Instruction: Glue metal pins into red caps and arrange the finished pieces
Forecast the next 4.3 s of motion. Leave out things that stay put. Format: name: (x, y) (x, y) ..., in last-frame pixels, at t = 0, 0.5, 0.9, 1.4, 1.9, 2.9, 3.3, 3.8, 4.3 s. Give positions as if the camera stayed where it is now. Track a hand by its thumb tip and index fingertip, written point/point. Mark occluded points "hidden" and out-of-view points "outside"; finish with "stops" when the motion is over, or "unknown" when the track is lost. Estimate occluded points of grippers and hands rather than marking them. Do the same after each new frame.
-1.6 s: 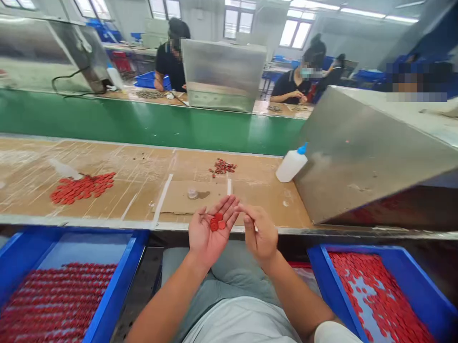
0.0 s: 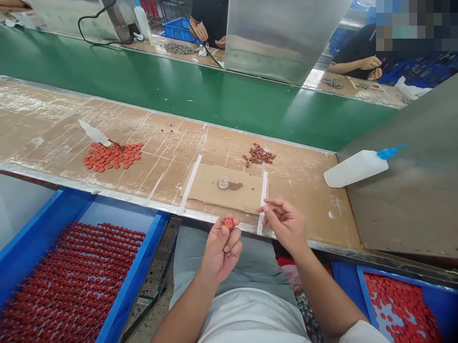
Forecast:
red round cap: (229, 224) (207, 214) (201, 211) (207, 206) (208, 194) (209, 195) (221, 196) (225, 203) (226, 207)
small red metal pin: hidden hidden (244, 157) (236, 169) (226, 175) (229, 172) (236, 178) (238, 189) (240, 193)
left hand: (226, 226)/(229, 218) (204, 217)/(205, 210) (199, 214)/(199, 207) (206, 210)/(206, 204) (208, 197)/(207, 192) (209, 198)/(208, 192) (220, 200)/(219, 194) (222, 207)/(222, 200) (224, 212)/(222, 202)
right hand: (267, 207)/(266, 200) (249, 157)/(249, 156) (245, 157)/(242, 155) (235, 173)/(235, 168) (226, 178)/(225, 174) (228, 175)/(230, 169) (239, 177)/(238, 176) (242, 192)/(238, 190) (241, 197)/(239, 193)

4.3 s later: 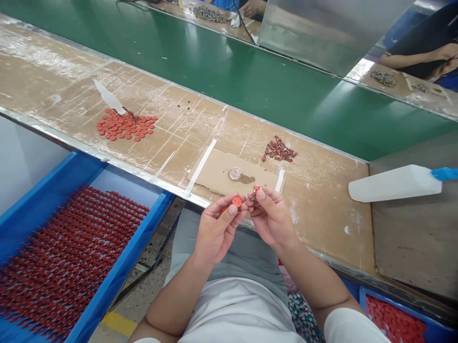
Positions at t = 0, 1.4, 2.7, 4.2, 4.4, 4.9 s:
red round cap: (237, 202) (232, 201) (241, 202) (252, 213) (255, 212) (309, 179)
small red metal pin: (256, 190) (238, 200) (250, 202) (261, 209) (266, 207) (320, 177)
left hand: (234, 207)/(234, 196) (230, 205)/(229, 197) (241, 208)/(239, 203) (253, 214)/(250, 209) (255, 213)/(252, 208) (240, 201)/(255, 197)
right hand: (258, 194)/(255, 189) (241, 207)/(246, 198) (248, 208)/(253, 203) (258, 215)/(264, 202) (262, 214)/(265, 202) (316, 180)/(316, 178)

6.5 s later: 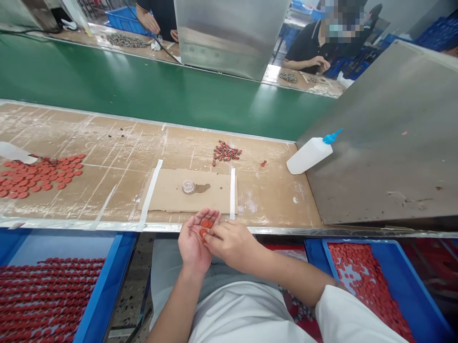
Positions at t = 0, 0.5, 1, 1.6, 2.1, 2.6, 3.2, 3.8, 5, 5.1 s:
red round cap: (205, 224) (206, 224) (214, 222) (201, 219) (195, 220) (195, 221) (192, 219) (188, 218) (181, 215) (180, 213)
handful of red caps: (203, 232) (204, 234) (214, 232) hidden hidden hidden hidden hidden hidden hidden
small red metal pin: hidden hidden hidden hidden hidden (218, 160) (214, 164) (201, 170) (188, 176) (190, 175)
left hand: (195, 217)/(207, 211) (200, 217)/(207, 212) (211, 224)/(214, 215) (198, 222)/(200, 215) (192, 224)/(192, 216) (191, 223)/(192, 216) (188, 223)/(188, 216) (185, 221)/(185, 214) (179, 220)/(179, 212) (178, 218)/(179, 211)
right hand: (209, 240)/(208, 239) (214, 232)/(216, 229) (223, 232)/(218, 225) (223, 193)/(222, 189) (211, 165)/(213, 163) (218, 164)/(215, 157) (219, 165)/(216, 167) (199, 171)/(201, 162) (190, 176)/(191, 171) (192, 176)/(194, 170)

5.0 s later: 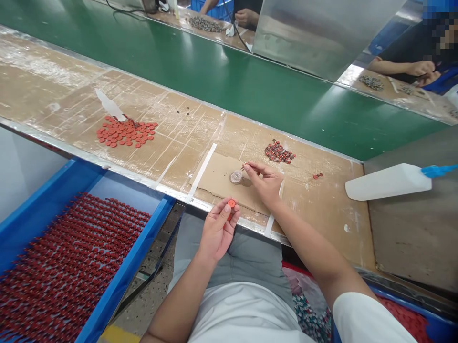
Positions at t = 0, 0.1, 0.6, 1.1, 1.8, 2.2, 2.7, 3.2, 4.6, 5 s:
red round cap: (232, 203) (232, 201) (237, 206) (234, 206) (234, 206) (243, 208) (269, 209) (317, 209) (330, 207) (342, 195)
small red metal pin: (245, 167) (249, 167) (246, 203) (242, 203) (240, 205) (249, 207) (278, 208) (330, 208) (347, 208) (357, 196)
left hand: (229, 207)/(230, 199) (230, 204)/(230, 198) (235, 208)/(237, 203) (233, 208)/(233, 202) (232, 210)/(231, 202) (243, 212)/(241, 204) (274, 217)/(270, 211) (327, 214)/(321, 211) (340, 214)/(335, 208) (314, 198)/(319, 198)
right hand: (247, 168)/(248, 163) (252, 168)/(254, 163) (248, 212)/(251, 203) (244, 212)/(247, 204) (240, 214)/(244, 205) (250, 216)/(254, 210) (276, 215)/(283, 209) (326, 213)/(333, 211) (343, 214)/(347, 209) (356, 198)/(355, 195)

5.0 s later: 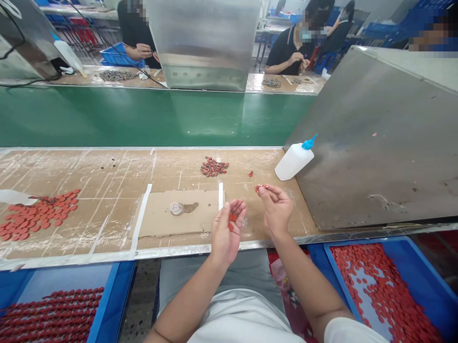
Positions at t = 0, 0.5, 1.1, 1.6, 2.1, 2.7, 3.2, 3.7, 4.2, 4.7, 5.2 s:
red round cap: (257, 189) (257, 177) (254, 178) stops
red round cap: hidden (226, 217) (220, 219) (216, 232) (201, 251) (152, 233) (138, 227) (138, 217) stops
handful of red caps: (233, 218) (220, 222) (214, 226) (203, 250) (178, 252) (150, 253) (137, 250) hidden hidden hidden hidden
small red metal pin: (263, 187) (261, 175) (255, 176) stops
small red metal pin: hidden hidden hidden hidden hidden hidden (212, 175) (207, 189) (210, 191) (204, 192) (174, 202)
left hand: (228, 205)/(235, 201) (212, 206)/(226, 198) (204, 210)/(219, 200) (200, 233)/(210, 222) (198, 256)/(199, 243) (147, 235)/(150, 228) (136, 233)/(136, 225) (137, 221)/(137, 214) stops
right hand: (261, 189)/(263, 186) (256, 178)/(259, 173) (243, 209)/(244, 200) (220, 242)/(221, 228) (203, 256)/(216, 245) (222, 175)/(225, 170) (211, 176)/(212, 176) (213, 194)/(208, 196) (210, 194)/(206, 193) (203, 195)/(202, 192) (175, 207)/(173, 203)

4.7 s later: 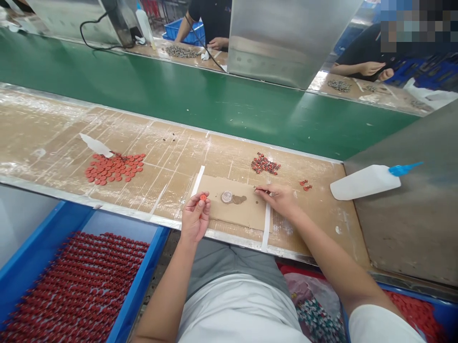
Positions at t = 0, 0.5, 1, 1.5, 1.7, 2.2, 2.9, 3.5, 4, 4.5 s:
red round cap: (203, 197) (203, 197) (202, 197) (203, 198) (209, 199) (224, 206) (224, 207) (224, 209) (230, 209) (250, 207)
small red metal pin: (260, 190) (233, 192) (228, 193) (231, 190) (238, 187) (232, 204) (230, 205) (230, 205) (235, 206) (256, 207)
left hand: (203, 201)/(202, 194) (202, 201)/(200, 195) (201, 202)/(200, 195) (202, 201)/(200, 194) (207, 202)/(207, 196) (222, 209)/(223, 203) (221, 211)/(221, 205) (223, 212)/(221, 207) (230, 213)/(227, 206) (250, 213)/(246, 208)
right hand: (259, 192)/(256, 189) (233, 197)/(230, 192) (230, 197)/(227, 192) (232, 194)/(233, 187) (239, 191)/(241, 185) (234, 212)/(236, 204) (230, 213)/(232, 205) (231, 214)/(233, 206) (236, 214)/(237, 207) (255, 212)/(258, 206)

